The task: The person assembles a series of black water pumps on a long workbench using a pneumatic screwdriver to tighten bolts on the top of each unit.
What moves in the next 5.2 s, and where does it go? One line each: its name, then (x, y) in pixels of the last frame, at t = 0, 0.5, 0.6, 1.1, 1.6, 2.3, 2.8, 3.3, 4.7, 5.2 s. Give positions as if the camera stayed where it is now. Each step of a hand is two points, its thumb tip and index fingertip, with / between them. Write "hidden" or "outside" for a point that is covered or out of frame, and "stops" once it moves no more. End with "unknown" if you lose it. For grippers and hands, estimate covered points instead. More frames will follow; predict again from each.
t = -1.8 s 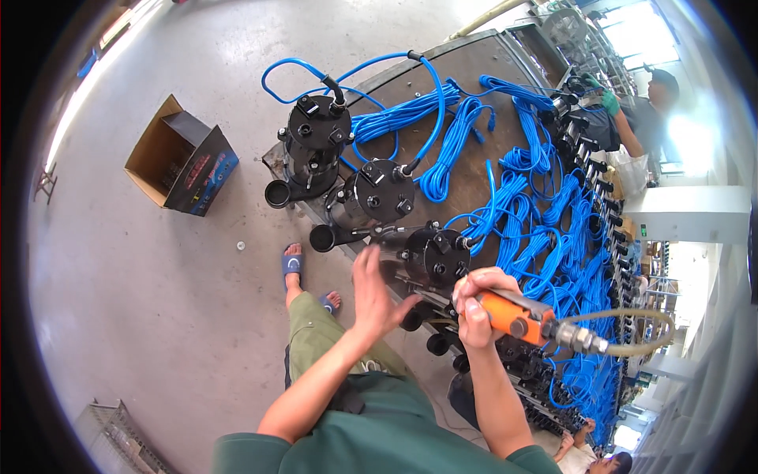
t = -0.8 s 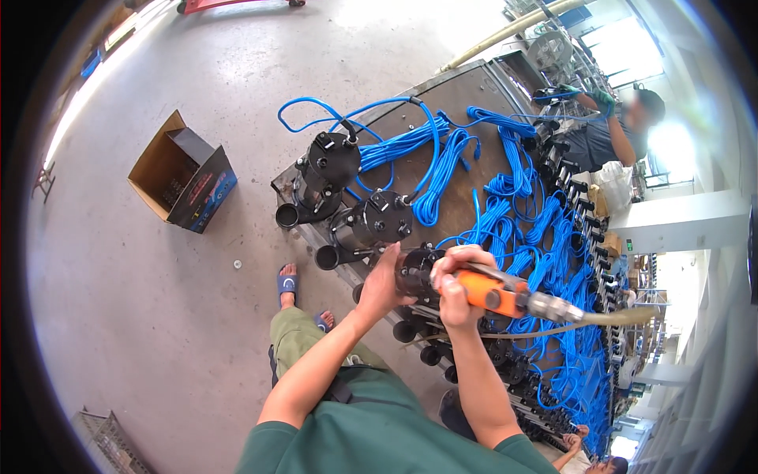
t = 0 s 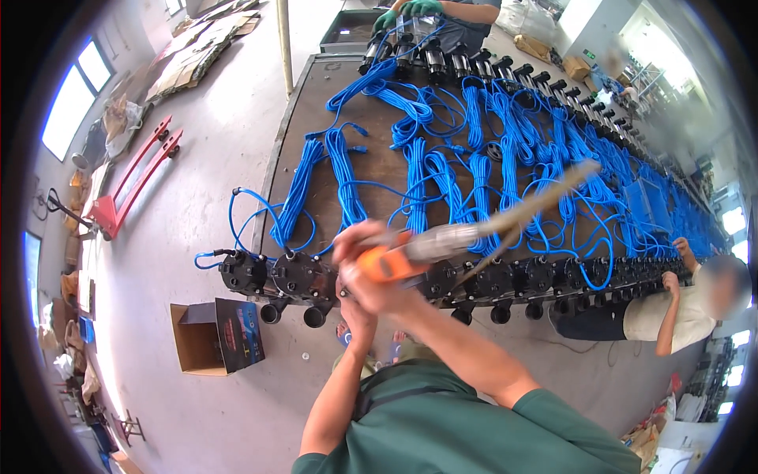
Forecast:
orange pneumatic screwdriver: (385, 263) (399, 239) (400, 235) (427, 257) (414, 277) (366, 229) (359, 280) (396, 244) (449, 269) (449, 268)
left hand: (377, 289)/(346, 274) (389, 296)/(348, 277) (388, 295)/(346, 276) (388, 296)/(343, 274) (392, 297)/(345, 271) (401, 304)/(363, 263) (401, 301)/(362, 263) (394, 302)/(364, 267) (402, 303)/(399, 298) (409, 303)/(405, 298)
right hand: (345, 266)/(342, 240) (375, 247)/(372, 232) (374, 243)/(369, 227) (392, 267)/(388, 247) (384, 289)/(372, 256) (345, 234)/(341, 216) (336, 288)/(331, 267) (381, 241)/(381, 206) (419, 289)/(403, 272) (420, 288)/(411, 271)

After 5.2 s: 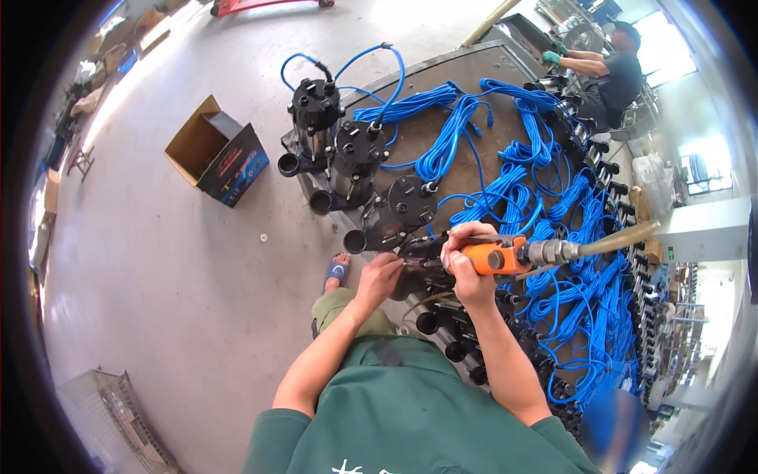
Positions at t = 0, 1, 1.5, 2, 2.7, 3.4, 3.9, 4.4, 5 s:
orange pneumatic screwdriver: (491, 258) (614, 388) (573, 302) (522, 286) (567, 280) (499, 244) (542, 292) (543, 337) (530, 319)
left hand: (401, 268)/(402, 261) (439, 251)/(441, 249) (423, 260)/(428, 259) (427, 264)/(429, 266) (408, 249)/(408, 247) (418, 245)/(418, 244) (412, 208)/(419, 211) (431, 287)/(437, 287) (429, 287)/(434, 287)
right hand: (451, 252)/(460, 231) (623, 406)/(654, 404) (547, 285)/(576, 292) (505, 262)/(524, 262) (541, 263)/(563, 264) (479, 219)/(492, 210) (544, 302)/(571, 287) (528, 323)/(541, 302) (493, 292)/(505, 285)

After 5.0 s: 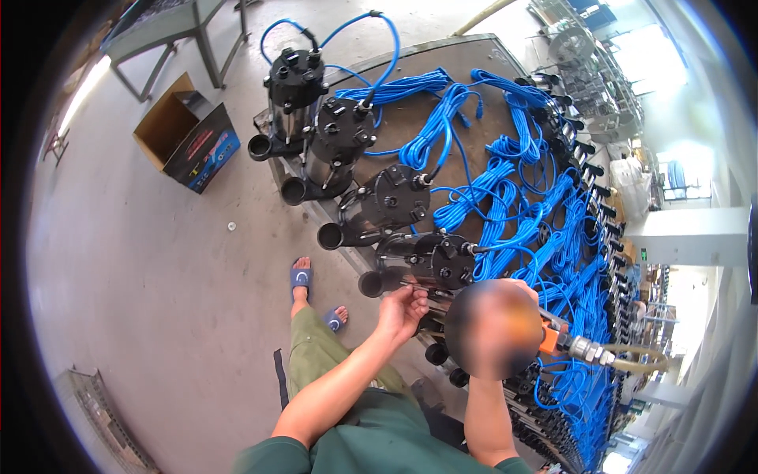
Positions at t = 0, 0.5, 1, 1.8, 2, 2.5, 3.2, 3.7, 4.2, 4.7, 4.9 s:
orange pneumatic screwdriver: (527, 329) (487, 301) (546, 310) (483, 282) (461, 257) (540, 275) (546, 272) (536, 249) (549, 338) (513, 320) (506, 319)
left hand: (409, 286)/(415, 287) (410, 287)/(388, 246) (412, 287)/(396, 232) (411, 288)/(398, 239) (404, 278)/(395, 237) (406, 278)/(391, 247) (403, 275)/(387, 251) (402, 304)/(401, 285) (408, 301)/(412, 293) (408, 301)/(409, 294) (405, 300)/(404, 297)
right hand: (488, 299)/(500, 292) (463, 284)/(474, 264) (511, 288)/(525, 258) (438, 258)/(450, 240) (428, 246)/(438, 230) (516, 260)/(530, 246) (522, 255)/(537, 238) (514, 251)/(525, 231) (524, 323)/(539, 306) (487, 317)/(497, 303) (484, 315)/(493, 305)

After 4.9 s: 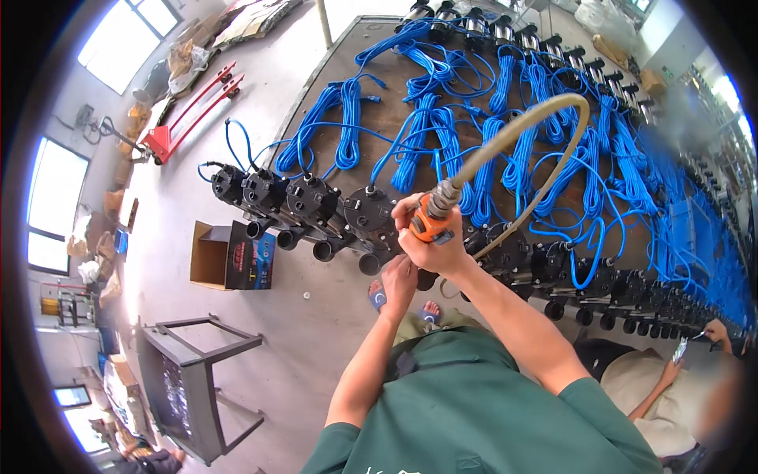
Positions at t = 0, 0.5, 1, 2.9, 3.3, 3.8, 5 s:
orange pneumatic screwdriver: (430, 220) (465, 218) (601, 261) (497, 203) (460, 179) (440, 194) (544, 234)
left hand: (414, 262)/(412, 260) (416, 258)/(412, 250) (378, 212)/(383, 211) (439, 238)/(444, 235) (419, 240)/(421, 239) (418, 242)/(418, 242) outside/(460, 472)
right hand: (402, 231)/(398, 218) (429, 220)/(429, 199) (557, 257)/(581, 236) (476, 200)/(496, 185) (435, 183)/(459, 171) (417, 188)/(427, 177) (508, 225)/(508, 178)

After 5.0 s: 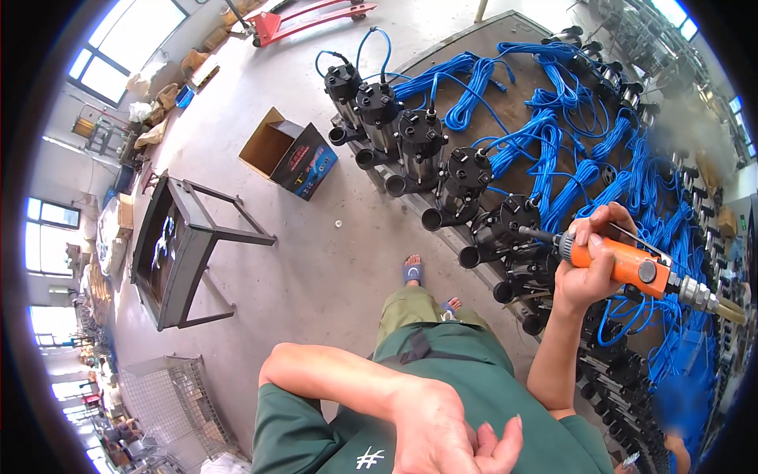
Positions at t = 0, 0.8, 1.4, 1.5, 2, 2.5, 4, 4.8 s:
orange pneumatic screwdriver: (616, 261) (583, 243) (591, 253) (591, 266) (585, 267) (571, 253) (551, 210) (581, 240)
left hand: (492, 464)/(458, 437) outside/(496, 446) (499, 258)/(511, 261) (504, 256)/(511, 255) (502, 258)/(506, 258) (499, 256)/(505, 254) (497, 249)/(485, 224) (498, 254)/(480, 218)
right hand: (595, 238)/(611, 204) (553, 226)/(563, 199) (569, 237)/(584, 208) (573, 253)/(590, 222) (564, 253)/(578, 225) (541, 239)/(549, 218) (525, 196)/(533, 178) (552, 225)/(562, 207)

